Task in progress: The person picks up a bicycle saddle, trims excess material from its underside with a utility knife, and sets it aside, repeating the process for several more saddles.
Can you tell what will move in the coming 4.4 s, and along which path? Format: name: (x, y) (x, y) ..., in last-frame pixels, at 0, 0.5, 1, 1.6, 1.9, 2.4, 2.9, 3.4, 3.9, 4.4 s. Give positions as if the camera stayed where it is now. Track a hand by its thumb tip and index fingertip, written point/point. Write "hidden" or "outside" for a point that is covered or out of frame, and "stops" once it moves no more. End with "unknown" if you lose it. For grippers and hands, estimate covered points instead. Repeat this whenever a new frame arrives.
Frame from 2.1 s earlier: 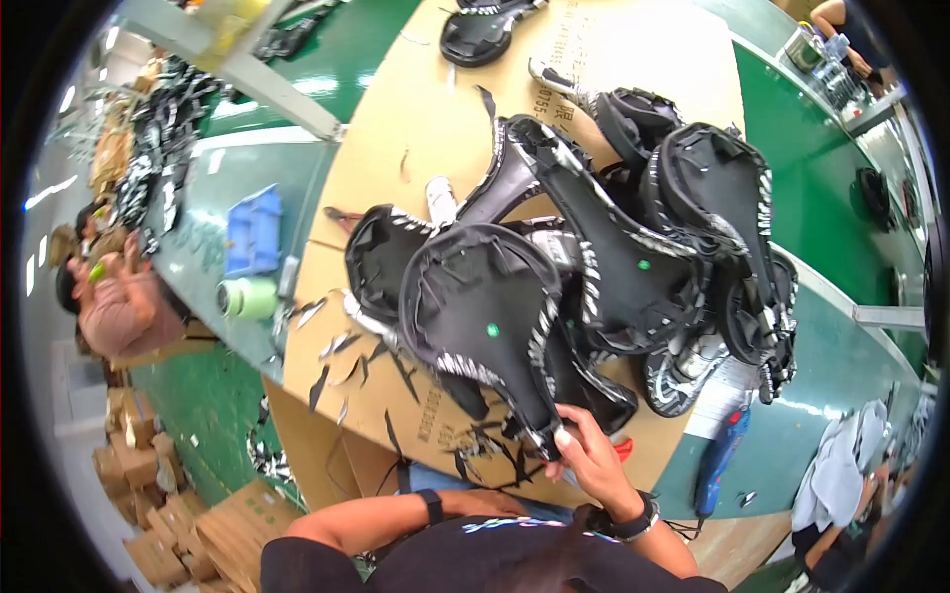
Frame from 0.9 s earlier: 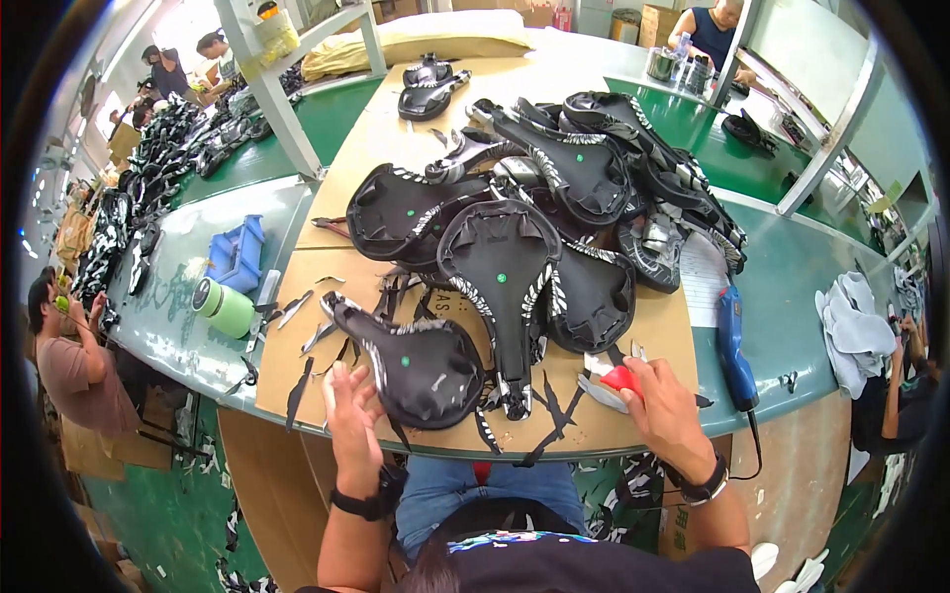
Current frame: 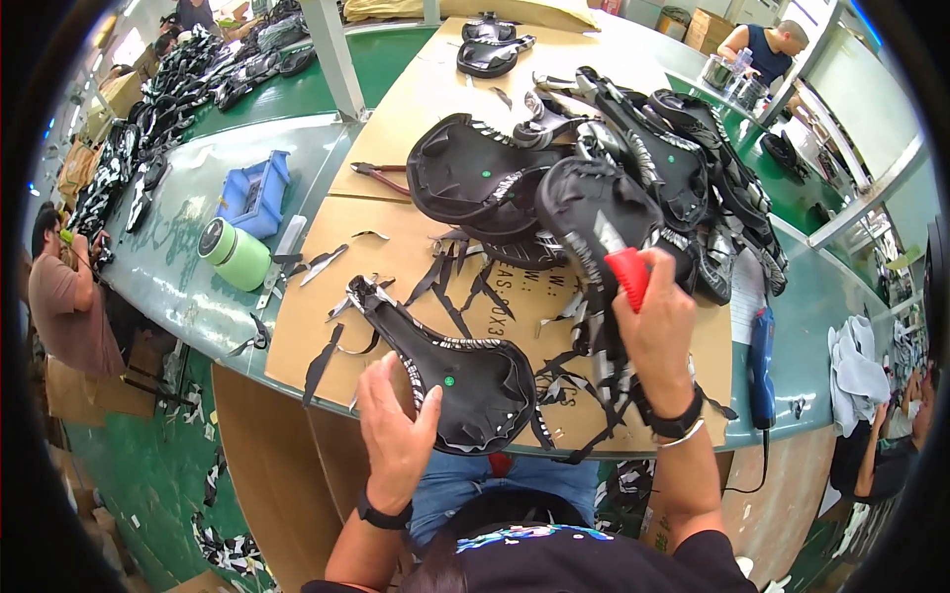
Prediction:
red utility knife: (625, 271) (610, 307) (549, 383) (550, 434) (520, 370) (552, 361) (553, 398) (557, 458) (528, 407) (538, 482)
black saddle with white pattern: (454, 381) (451, 404) (459, 411) (461, 411) (452, 416) (459, 412) (466, 415) (465, 408) (432, 410) (446, 428)
black saddle with white pattern: (601, 237) (596, 205) stops
left hand: (423, 390)/(391, 356) (501, 413)/(471, 361) (503, 412)/(472, 359) (504, 408)/(468, 361) (511, 420)/(479, 372) (510, 383)/(511, 373) (508, 383)/(509, 370) (493, 361)/(485, 342) (435, 395)/(426, 378) (457, 445)/(417, 421)
right hand: (622, 292)/(645, 252) (596, 331)/(606, 276) (560, 408)/(524, 371) (551, 469)/(555, 412) (523, 394)/(528, 343) (537, 391)/(552, 347) (558, 423)/(550, 375) (552, 483)/(560, 442) (533, 439)/(533, 386) (533, 497)/(539, 457)

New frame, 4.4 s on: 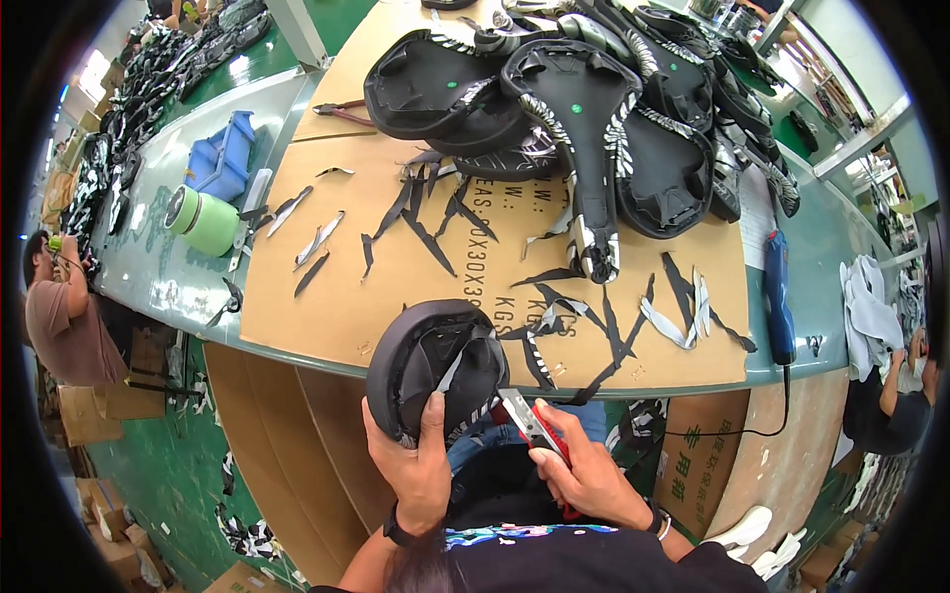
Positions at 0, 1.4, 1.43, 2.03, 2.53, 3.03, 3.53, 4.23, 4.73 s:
red utility knife: (539, 433) (746, 286) (731, 286) (693, 306) (574, 342) (568, 317) (580, 395) (618, 299) (575, 327)
black saddle with white pattern: (435, 378) (421, 71) (390, 54) (348, 9) stops
black saddle with white pattern: (576, 107) (576, 107) (576, 107) (582, 128) (456, 338) (454, 344) (460, 340) (472, 342) (494, 323)
left hand: (438, 395)/(394, 371) (443, 15)/(449, 18) outside (562, 164)/(550, 149) (504, 353)/(483, 288) (507, 364)/(486, 296) (512, 365)/(487, 298) (519, 344)/(461, 292) (530, 328)/(526, 315)
right hand: (535, 451)/(539, 403) (719, 292)/(734, 275) (713, 292)/(727, 273) (676, 309)/(685, 289) (569, 364)/(570, 312) (597, 346)/(530, 310) (576, 417)/(583, 353) (592, 336)/(584, 304) (584, 363)/(584, 296)

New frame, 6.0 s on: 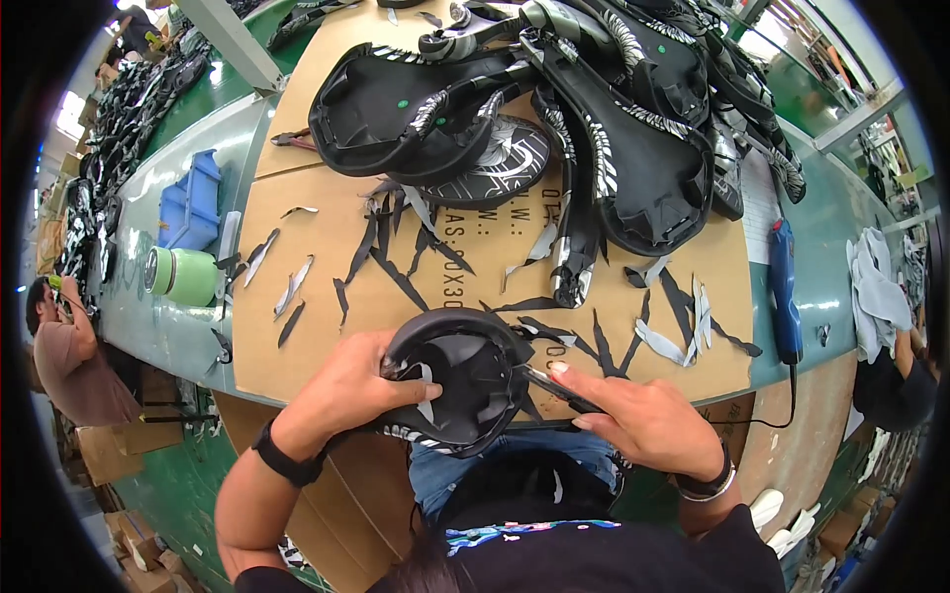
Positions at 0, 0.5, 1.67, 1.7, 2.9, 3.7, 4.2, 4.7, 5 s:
red utility knife: (566, 393) (547, 423) (564, 335) (579, 323) (695, 304) (586, 362) (582, 370) (579, 424) (530, 356)
black saddle with white pattern: (445, 385) (438, 404) (473, 361) (481, 363) (239, 69) stops
black saddle with white pattern: (387, 105) (387, 105) (387, 105) (387, 105) (387, 105) (387, 105) (458, 382) (462, 404) (458, 422)
left hand: (431, 387)/(423, 348) (444, 415)/(430, 390) (478, 429)/(457, 407) (482, 430)/(460, 405) (433, 71)/(428, 62) (316, 388)/(305, 362) (491, 406)/(482, 308) (508, 401)/(479, 339) (516, 416)/(482, 364)
right hand: (584, 421)/(563, 361) (549, 456)/(552, 393) (531, 379)/(563, 308) (540, 370)/(570, 302) (671, 314)/(689, 295) (571, 392)/(578, 359) (591, 393)/(549, 360) (581, 451)/(585, 393) (536, 383)/(542, 317)

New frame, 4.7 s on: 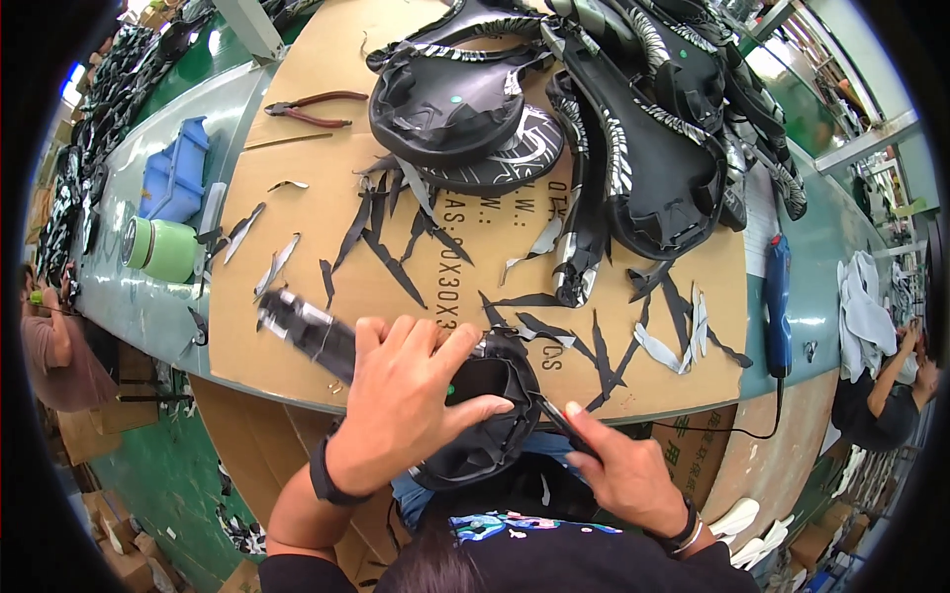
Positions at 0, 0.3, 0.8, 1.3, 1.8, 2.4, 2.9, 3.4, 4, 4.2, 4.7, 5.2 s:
red utility knife: (570, 430) (527, 359) (581, 349) (580, 413) (558, 379) (524, 423) (566, 409) (751, 284) (665, 343) (664, 352) (663, 356) (578, 351)
black saddle with white pattern: (453, 408) (449, 428) (480, 397) (492, 396) (441, 361) (421, 410) (455, 447) (330, 353) (389, 2) outside stops
black saddle with white pattern: (472, 22) (472, 22) (472, 22) (472, 22) (472, 22) (472, 22) (472, 22) (472, 22) (472, 22) (472, 22) (439, 27) (480, 394)
left hand: (499, 405)/(472, 337) (507, 421)/(475, 366) (526, 377)/(532, 353) (526, 371)/(523, 362) (428, 351)/(416, 304) (415, 403)/(398, 381) (447, 467)/(409, 455) (314, 377)/(318, 343) outside outside (378, 114)/(371, 31) (436, 442)/(461, 339)
right hand: (570, 457)/(578, 398) (530, 387)/(543, 318) (565, 383)/(580, 317) (586, 451)/(588, 390) (575, 413)/(563, 358) (528, 461)/(535, 398) (544, 439)/(584, 372) (715, 293)/(736, 264) (632, 357)/(655, 333) (630, 360)/(654, 334) (630, 363)/(657, 333) (561, 386)/(576, 332)

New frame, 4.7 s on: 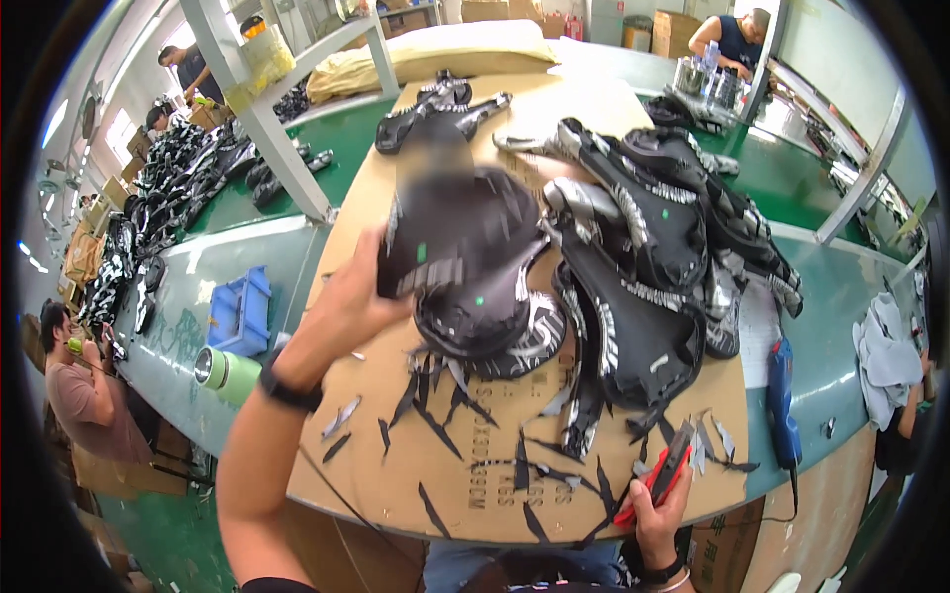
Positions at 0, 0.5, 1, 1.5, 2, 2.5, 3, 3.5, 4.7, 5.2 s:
red utility knife: (665, 474) (583, 482) (582, 501) (584, 530) (554, 478) (595, 478) (576, 522) (575, 536) (567, 498) (573, 556)
black saddle with white pattern: (454, 237) (502, 519) (495, 519) (497, 519) (488, 525) (495, 504) (494, 504) (488, 506) (486, 498) (502, 537)
left hand: (415, 307)/(402, 232) (467, 552)/(487, 478) (541, 528)/(528, 474) (535, 529)/(529, 475) (531, 523)/(515, 478) (523, 492)/(527, 479) (527, 490)/(525, 480) (503, 464)/(499, 455) (465, 489)/(453, 459) (491, 542)/(453, 523)
right hand: (635, 484)/(660, 456) (570, 509)/(581, 468) (604, 518)/(589, 486) (585, 557)/(579, 522) (559, 497)/(560, 458) (586, 500)/(592, 454) (575, 551)/(579, 505) (578, 556)/(578, 514) (573, 529)/(567, 481) (561, 580)/(578, 534)

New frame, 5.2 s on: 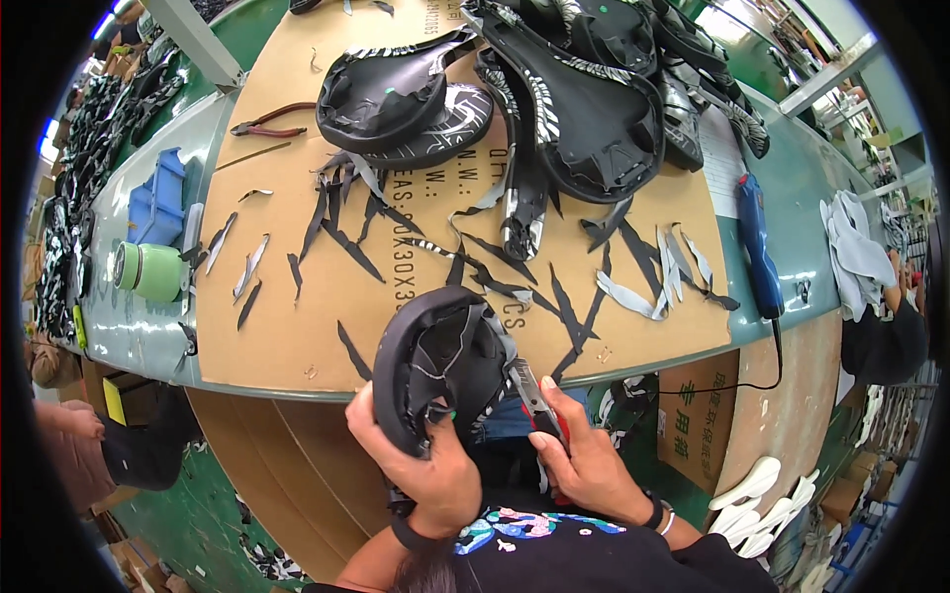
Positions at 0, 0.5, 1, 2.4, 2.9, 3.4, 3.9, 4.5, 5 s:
red utility knife: (542, 414) (512, 282) (838, 235) (525, 327) (523, 286) (529, 348) (462, 278) (550, 311) (532, 377)
black saddle with white pattern: (442, 380) (441, 379) (452, 454) outside hidden hidden hidden hidden hidden
black saddle with white pattern: (386, 96) (386, 96) (386, 96) (410, 328) (415, 347) (417, 347) (402, 363) (424, 349) (426, 341)
left hand: (434, 395)/(383, 373) (442, 404)/(380, 380) (421, 461)/(429, 421) (406, 351)/(335, 310) (465, 342)/(431, 270) (467, 347)/(432, 274) (464, 360)/(418, 299) (470, 320)/(469, 306) (478, 327)/(465, 312)
right hand: (532, 447)/(543, 384) (507, 328)/(519, 257) (814, 228)/(833, 217) (520, 356)/(521, 300) (549, 312)/(479, 280) (539, 386)/(515, 321) (460, 319)/(461, 252) (545, 337)/(539, 272) (532, 416)/(536, 350)

